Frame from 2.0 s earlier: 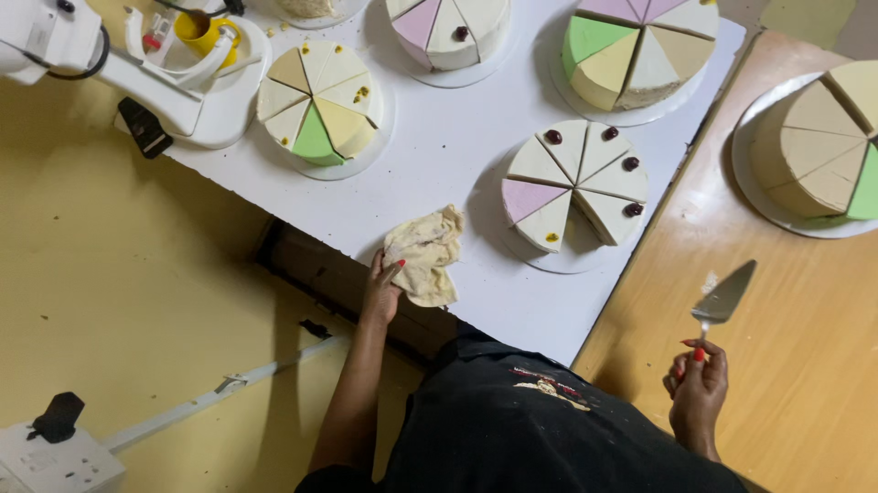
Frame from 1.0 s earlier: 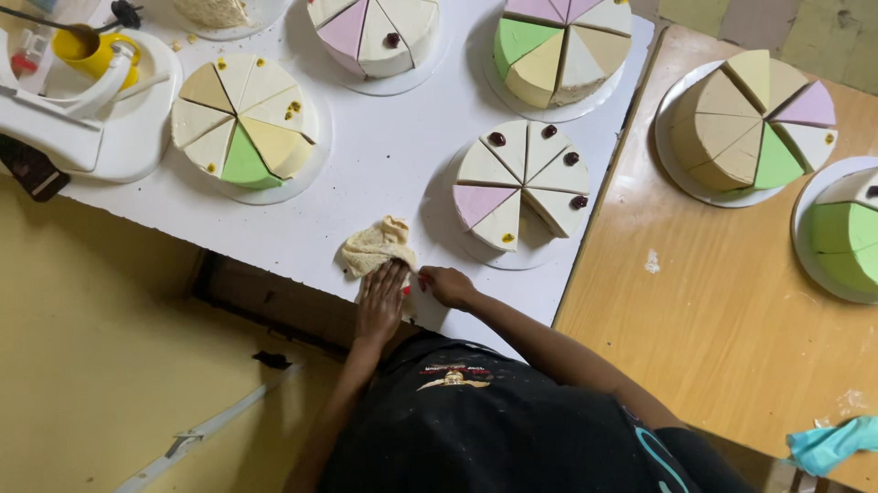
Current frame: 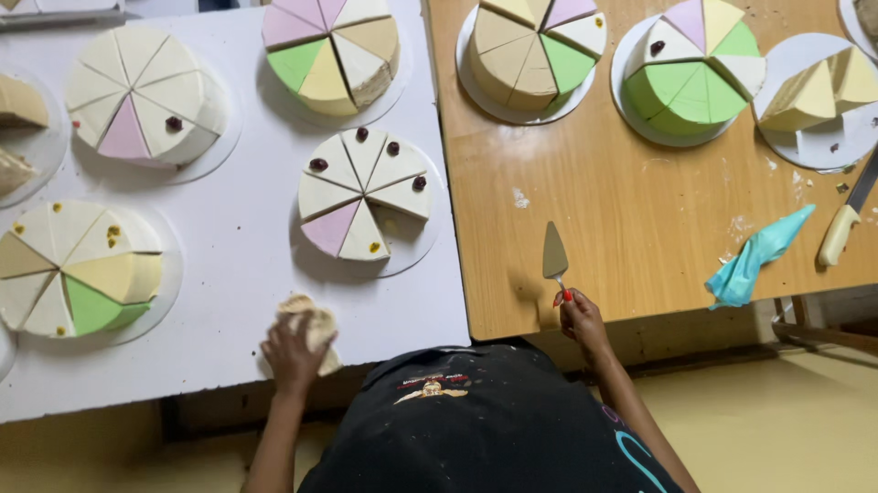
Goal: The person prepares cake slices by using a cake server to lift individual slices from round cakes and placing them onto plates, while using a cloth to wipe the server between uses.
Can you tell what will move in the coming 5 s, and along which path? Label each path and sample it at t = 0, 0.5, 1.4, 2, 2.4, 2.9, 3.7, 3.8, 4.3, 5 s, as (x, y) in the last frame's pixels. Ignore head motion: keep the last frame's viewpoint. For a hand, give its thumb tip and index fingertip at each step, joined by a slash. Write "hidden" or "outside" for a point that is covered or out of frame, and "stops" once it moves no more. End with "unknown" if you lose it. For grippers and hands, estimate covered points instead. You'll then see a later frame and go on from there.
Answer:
beige wiping cloth: (307, 333) (497, 209) (374, 341) (266, 316) stops
metal cake server: (556, 263) (598, 285) (584, 235) (587, 228) (661, 212) (744, 150) (709, 138) (707, 135) (751, 183) (557, 238)
green cake slice: (711, 99) (711, 99) (711, 99) (711, 99) (711, 99) (711, 99) (711, 99) (713, 95) (752, 146) (522, 239)
left hand: (336, 334)/(310, 310) (525, 232)/(508, 189) (387, 363)/(381, 327) (318, 299)/(306, 285) (405, 298)/(414, 296) (534, 270)/(505, 231) (535, 286)/(506, 226) (537, 285)/(506, 225) (563, 264)/(525, 218) (473, 258)/(489, 225)
right hand: (566, 295)/(555, 302) (605, 320)/(593, 326) (588, 263)/(578, 269) (593, 257)/(580, 262) (656, 251)/(642, 244) (760, 181)/(748, 174) (731, 154)/(713, 143) (724, 142)/(710, 135) (762, 194)/(746, 190) (591, 259)/(566, 241)

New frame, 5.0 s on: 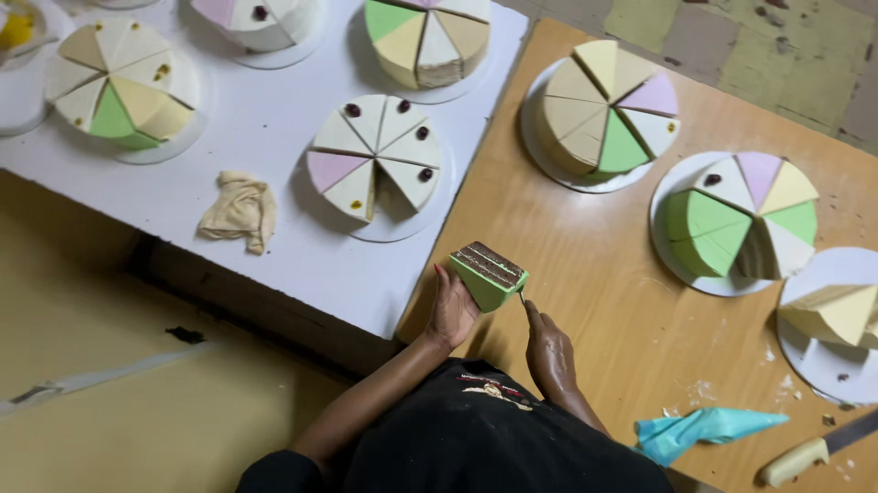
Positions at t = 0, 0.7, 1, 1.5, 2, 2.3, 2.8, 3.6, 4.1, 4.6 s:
beige wiping cloth: (239, 211) (239, 211) (239, 211) (239, 211) (239, 211) (239, 211) (239, 211) (248, 234) (276, 233) (272, 229)
metal cake server: (523, 296) (432, 290) (413, 268) (404, 233) (409, 235) (415, 236) (454, 279) (323, 248) (310, 255) (420, 287)
green cake slice: (488, 275) (373, 242) (352, 213) (352, 181) (350, 179) (348, 188) stops
left hand: (434, 265)/(470, 247) (389, 246)/(384, 223) (370, 245)/(369, 224) (371, 248)/(378, 233) (383, 243)/(388, 229) (383, 242)/(386, 229) (338, 252)/(347, 249) (184, 250)/(183, 241) (287, 271)/(287, 245) (269, 233)/(263, 237)
right hand: (540, 332)/(529, 303) (437, 313)/(422, 293) (417, 292)/(405, 272) (414, 258)/(402, 242) (416, 259)/(407, 245) (424, 261)/(414, 247) (467, 319)/(453, 310) (356, 278)/(340, 273) (310, 255)/(305, 263) (433, 304)/(428, 313)

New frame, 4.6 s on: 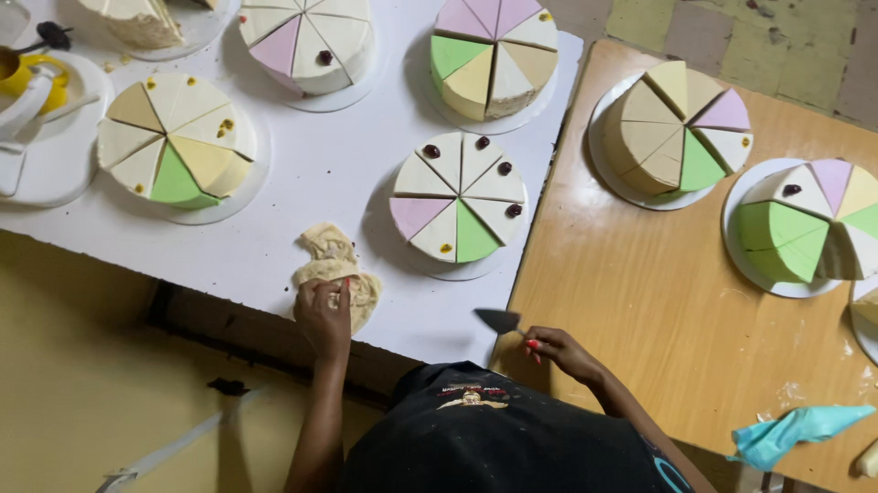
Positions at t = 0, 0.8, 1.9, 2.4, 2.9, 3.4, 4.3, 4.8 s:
beige wiping cloth: (336, 278) (333, 288) (333, 288) (333, 288) (333, 288) (329, 269) (323, 259) (424, 313)
metal cake server: (505, 323) (623, 288) (623, 288) (623, 288) (623, 288) (623, 288) (640, 306) (674, 325)
white cherry-topped cake on a board: (458, 199) (458, 199) (444, 232) (448, 224) (443, 197) stops
left hand: (344, 286)/(339, 291) (383, 272)/(395, 269) (336, 221)/(358, 233) (360, 251)/(366, 248) (329, 207)/(339, 201) (365, 286)/(341, 260) (345, 277)/(337, 283) (451, 314)/(445, 309)
right hand: (527, 341)/(523, 351) (560, 234)/(549, 213) (532, 255)/(530, 252) (529, 249)/(514, 240) (527, 281)/(512, 267) (605, 325)/(644, 321) (637, 347)/(634, 343) (678, 368)/(665, 362)

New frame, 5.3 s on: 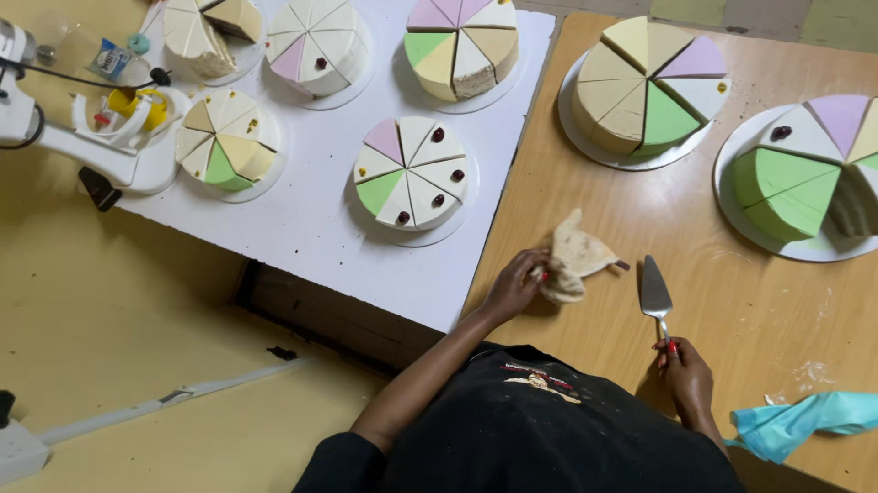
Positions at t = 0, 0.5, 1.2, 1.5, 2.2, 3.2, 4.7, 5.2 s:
beige wiping cloth: (573, 257) (584, 267) (584, 267) (584, 267) (584, 267) (580, 270) (518, 268) (517, 267)
metal cake server: (656, 297) (656, 303) (660, 302) (657, 300) (656, 299) (665, 301) (611, 183) (604, 163)
left hand: (540, 272)/(549, 260) (431, 263)/(431, 254) (452, 240)/(453, 221) (456, 231)/(455, 212) (393, 247)/(383, 221) (552, 298)/(552, 277) (511, 290)/(504, 275) (509, 288)/(503, 274)
right hand: (672, 346)/(654, 347) (669, 352)/(662, 347) (668, 352)/(658, 348) (666, 350)/(654, 349) (669, 345)/(662, 348) (674, 348)/(677, 347) (606, 219)/(597, 208) (603, 175)/(595, 165)

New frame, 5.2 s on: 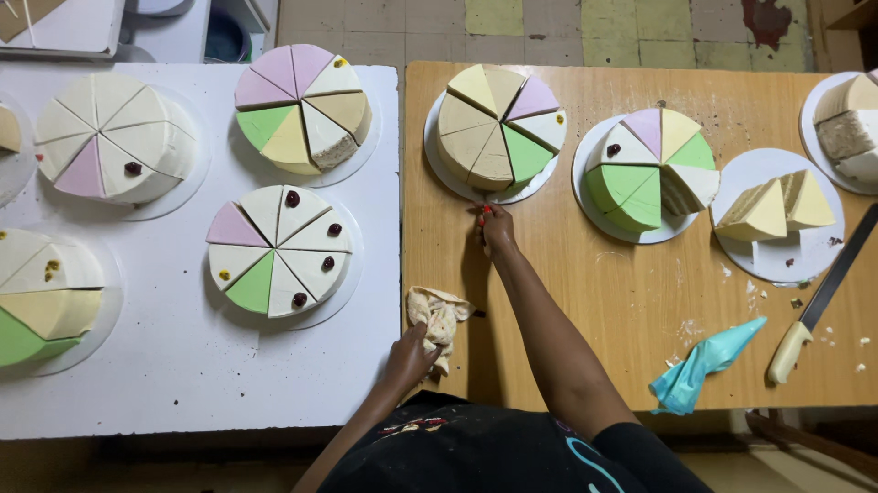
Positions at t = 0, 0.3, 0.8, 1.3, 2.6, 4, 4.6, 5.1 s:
metal cake server: (487, 200) (490, 209) (495, 214) (495, 214) (492, 248) (487, 256) (518, 222) (503, 236)
tan-frosted chocolate cake slice: (491, 160) (496, 170) (501, 174) (501, 173) (469, 214) (446, 231) (451, 262) (475, 289)
left hand: (440, 349)/(428, 335) (449, 350)/(435, 334) (448, 345)/(432, 334) (447, 346)/(432, 334) (441, 205)/(451, 196) (415, 227)/(429, 215) (398, 255)/(440, 249) (426, 276)/(468, 274)
right hand: (489, 209)/(478, 201) (496, 220)/(483, 209) (499, 226)/(487, 215) (498, 225)/(487, 215) (502, 270)/(489, 259) (513, 292)/(499, 279) (511, 269)/(503, 264) (497, 289)/(493, 279)

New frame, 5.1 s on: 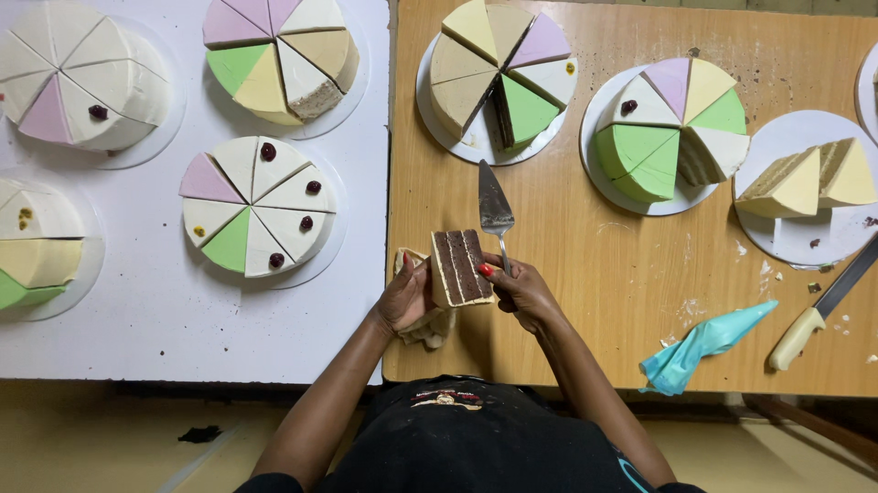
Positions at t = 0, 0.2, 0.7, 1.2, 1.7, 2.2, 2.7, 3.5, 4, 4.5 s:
beige wiping cloth: (423, 318) (423, 318) (423, 318) (430, 298) (421, 326) (409, 339) (340, 315) (333, 324) stops
metal cake server: (495, 210) (505, 205) (501, 223) (496, 290) (476, 321) (454, 354) (522, 307) (534, 313) stops
tan-frosted chocolate cake slice: (460, 268) (443, 243) (410, 208) stops
left hand: (408, 252)/(455, 250) (392, 233)/(436, 226) (378, 195)/(397, 191) (447, 289)/(400, 252) (427, 346)/(442, 325) (394, 334)/(399, 322) (347, 337)/(333, 291) (470, 171)/(462, 171) (492, 180)/(484, 172) (465, 294)/(467, 286)
right hand: (482, 269)/(481, 256) (501, 252)/(483, 243) (512, 271)/(494, 257) (524, 329)/(510, 323) (457, 340)/(454, 344) (479, 350)/(482, 363) (564, 328)/(562, 321) (570, 338)/(564, 316) (691, 351)/(723, 341) unknown

